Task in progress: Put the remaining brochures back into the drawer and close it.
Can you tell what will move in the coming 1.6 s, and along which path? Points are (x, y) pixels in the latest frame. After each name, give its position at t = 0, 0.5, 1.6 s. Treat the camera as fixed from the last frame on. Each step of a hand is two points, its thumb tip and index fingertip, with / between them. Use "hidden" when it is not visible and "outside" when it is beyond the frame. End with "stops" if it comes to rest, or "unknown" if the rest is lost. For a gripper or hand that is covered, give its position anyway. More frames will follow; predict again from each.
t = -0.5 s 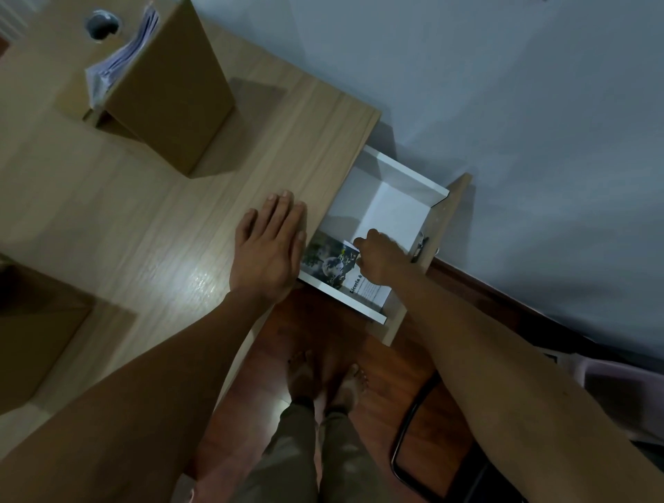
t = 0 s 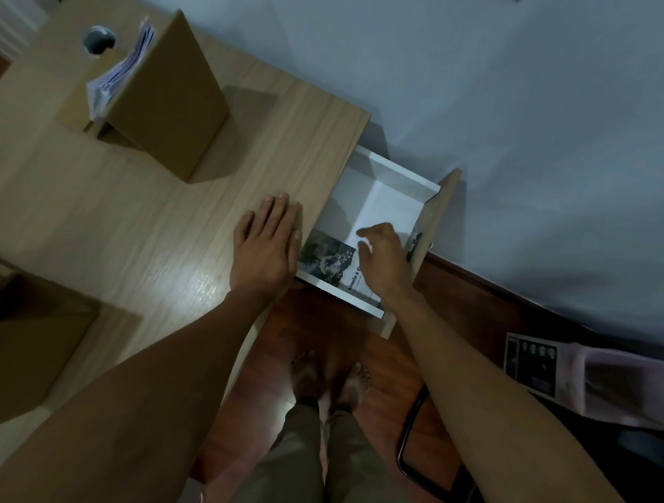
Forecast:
right hand: (366, 244)/(360, 234) (425, 248)/(423, 236) (341, 203)/(333, 197)

